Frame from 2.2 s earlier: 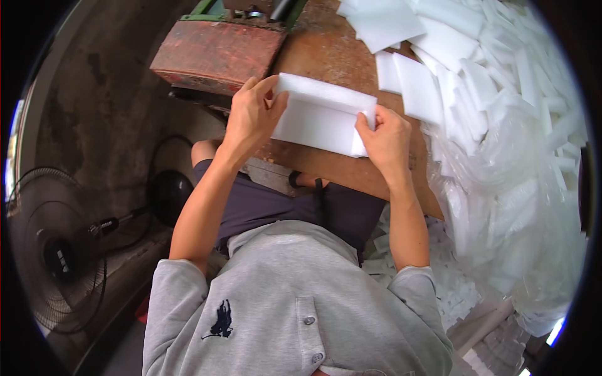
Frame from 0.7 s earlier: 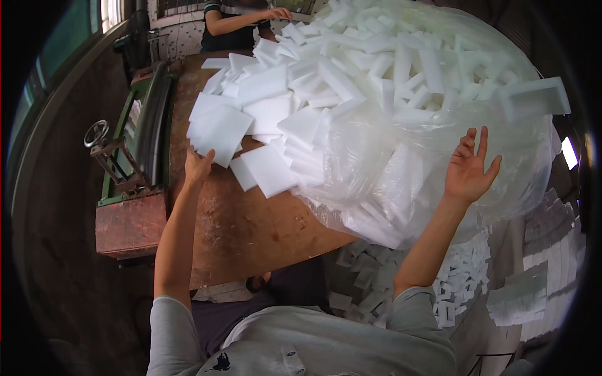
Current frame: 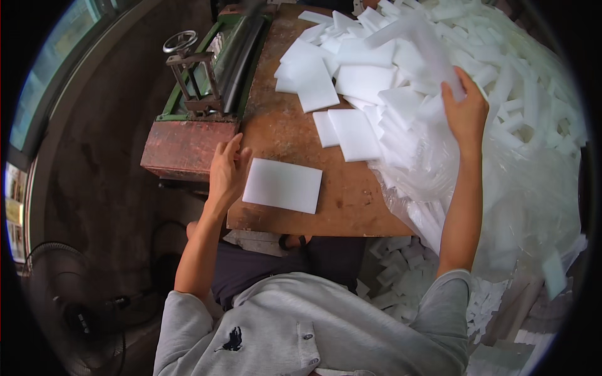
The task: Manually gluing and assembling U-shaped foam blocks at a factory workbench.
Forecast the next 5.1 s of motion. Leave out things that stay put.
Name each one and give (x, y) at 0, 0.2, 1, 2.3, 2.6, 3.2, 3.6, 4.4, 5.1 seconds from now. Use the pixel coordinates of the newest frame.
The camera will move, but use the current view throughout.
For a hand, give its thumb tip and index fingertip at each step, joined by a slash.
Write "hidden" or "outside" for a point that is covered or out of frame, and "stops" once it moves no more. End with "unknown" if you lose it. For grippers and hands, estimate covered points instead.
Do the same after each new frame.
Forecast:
U-shaped white foam block: (421, 39) (287, 151) (177, 83) (302, 150) (290, 153) (294, 155) (290, 156) (308, 168) hidden
flat white foam sheet: (283, 185) (283, 185) (283, 185) (283, 185) (283, 185) (285, 184) (284, 183) (296, 193) hidden
left hand: (248, 153)/(245, 140) (255, 172)/(241, 154) (157, 96)/(154, 98) (240, 155)/(235, 149) (259, 154)/(250, 144) (260, 157)/(253, 148) (259, 159)/(252, 149) (287, 153)/(288, 127) (302, 90)/(293, 91)
right hand: (444, 84)/(451, 69) (320, 167)/(317, 145) (281, 123)/(286, 115) (335, 164)/(344, 168) (320, 168)/(330, 171) (321, 169)/(332, 173) (319, 170)/(330, 173) (330, 180)/(339, 184) (437, 282)/(435, 279)

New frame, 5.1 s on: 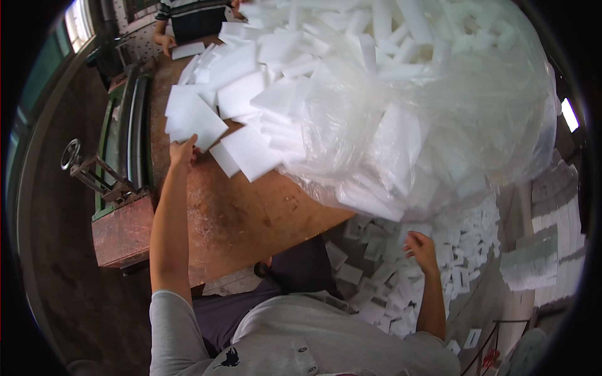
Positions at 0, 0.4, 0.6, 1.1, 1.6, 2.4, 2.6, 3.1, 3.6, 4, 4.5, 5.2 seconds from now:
U-shaped white foam block: hidden (368, 46) (372, 47) (212, 182) (126, 240) (106, 168) (117, 165) (158, 133) (183, 208) (188, 214) (189, 213) (183, 213)
flat white foam sheet: (198, 123) (188, 135) (186, 188) (217, 224) (217, 224) (217, 224) (217, 224) (217, 224) (217, 224) (213, 228) stops
left hand: (195, 133)/(189, 137) (180, 149)/(181, 153) (190, 201)/(194, 203) (175, 243)/(160, 229) (119, 267)/(112, 263) (93, 182)/(89, 181) (102, 175)/(99, 174) (80, 191)/(86, 190) (176, 222)/(166, 217) (180, 223)/(171, 218) (181, 226)/(173, 221) (214, 230)/(196, 201)
right hand: (412, 236)/(410, 234) (373, 59)/(389, 44) (374, 63)/(385, 50) (278, 191)/(263, 188) (230, 242)/(204, 220) (157, 160)/(165, 153) (146, 153)/(159, 153) (192, 132)/(202, 127) (231, 194)/(236, 188) (233, 197)/(243, 193) stops

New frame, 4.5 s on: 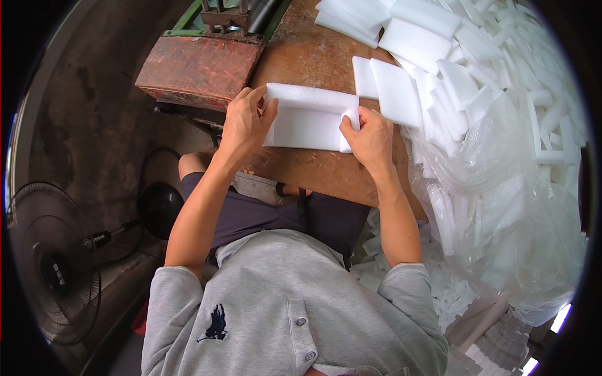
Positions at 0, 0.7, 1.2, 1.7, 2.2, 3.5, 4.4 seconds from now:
U-shaped white foam block: (312, 98) (302, 91) (335, 106) hidden hidden hidden hidden
flat white foam sheet: (306, 130) (315, 128) (325, 142) hidden hidden hidden hidden
U-shaped white foam block: hidden hidden hidden hidden (569, 158) (178, 1) (298, 9)
flat white foam sheet: (414, 44) (414, 44) (414, 44) (414, 44) (412, 40) (303, 126) (307, 135)
left hand: (274, 100)/(266, 90) (307, 132)/(316, 91) (292, 99)/(290, 61) (425, 57)/(404, 45) (373, 18)/(367, 13) (153, 14)/(147, 13) outside
right hand: (345, 118)/(358, 123) (346, 115)/(357, 120) (368, 122)/(380, 129) (555, 223)/(561, 214) (569, 154)/(574, 161) (317, 109)/(320, 88) (319, 18)/(332, 23)

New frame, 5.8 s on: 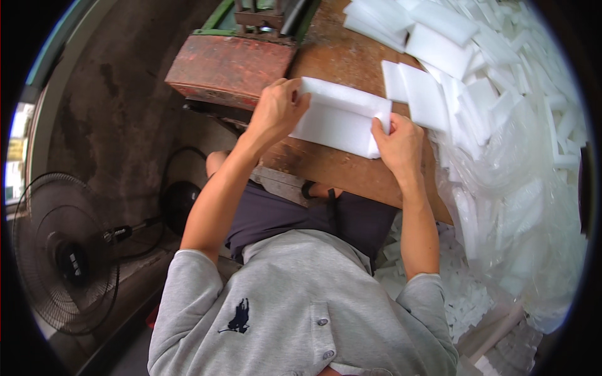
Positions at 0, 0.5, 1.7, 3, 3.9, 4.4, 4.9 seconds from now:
U-shaped white foam block: hidden hidden hidden (338, 88) (233, 1) (323, 11) (361, 85)
left hand: (306, 95)/(298, 85) (308, 100)/(303, 85) (366, 78)/(361, 80) (285, 102)/(275, 97) (205, 9)/(201, 11) outside (321, 83)/(309, 72)
right hand: (373, 119)/(384, 128) (369, 120)/(382, 128) (557, 244)/(559, 219) (370, 146)/(371, 132) (328, 33)/(334, 31) (347, 23)/(358, 28) (388, 121)/(396, 121)

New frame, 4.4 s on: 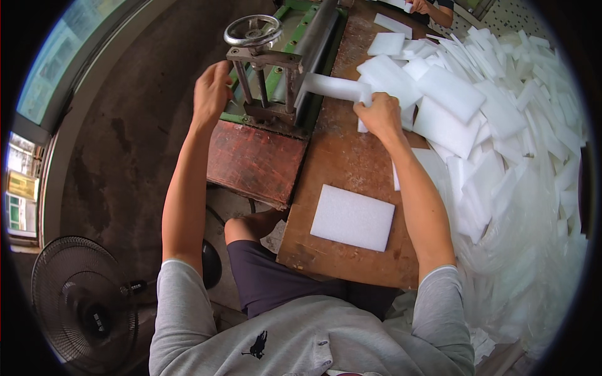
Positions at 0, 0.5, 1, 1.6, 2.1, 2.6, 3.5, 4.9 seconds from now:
U-shaped white foam block: (334, 87) (371, 186) (365, 194) (361, 193) (371, 194) hidden hidden hidden
large clear plastic bag of foam pieces: (517, 244) (517, 244) (517, 244) (517, 244) (517, 244) (517, 244) (533, 273) (533, 271)
left hand: (225, 63)/(232, 70) (333, 190)/(322, 174) (327, 190)/(316, 185) (324, 189)/(313, 188) (360, 227)/(376, 187) (414, 229)/(422, 204) (445, 295)/(472, 278) (428, 193)/(432, 193)
right hand: (358, 102)/(369, 105) (395, 216)/(403, 214) (388, 217)/(396, 218) (384, 216)/(393, 219) (380, 211)/(387, 213) (514, 354)/(525, 335) (464, 278)/(468, 275) (427, 252)/(434, 239)

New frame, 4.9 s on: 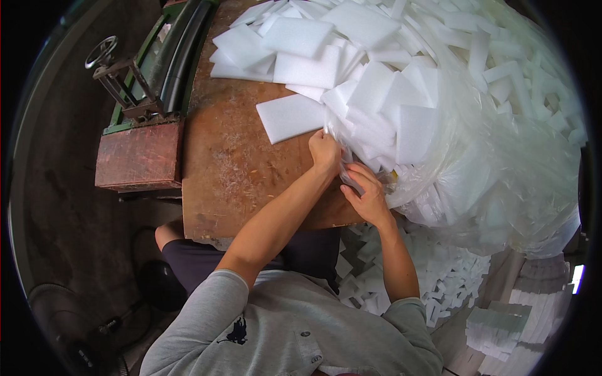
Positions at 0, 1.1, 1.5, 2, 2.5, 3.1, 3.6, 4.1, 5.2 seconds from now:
U-shaped white foam block: hidden hidden hidden hidden hidden (517, 70) (287, 127) (198, 184) (123, 87)
flat white foam sheet: (243, 45) (243, 45) (243, 45) (233, 52) (260, 66) (243, 80) (244, 181) stops
large clear plastic bag of foam pieces: (480, 164) (492, 172) (485, 165) stops
left hand: (327, 131)/(333, 130) (343, 133)/(345, 136) (360, 188)/(360, 183) (234, 55)/(210, 42) (243, 91)/(245, 45) (241, 103)/(246, 83) (217, 199)/(194, 168) (170, 205)/(159, 195) (107, 96)/(105, 99)
right hand: (344, 186)/(347, 171) (369, 186)/(368, 168) (385, 207)/(383, 193) (440, 154)/(451, 130) (479, 27)/(491, 16) (516, 80)/(526, 80) (349, 175)/(346, 165) (271, 89)/(258, 73) (217, 92)/(221, 85)

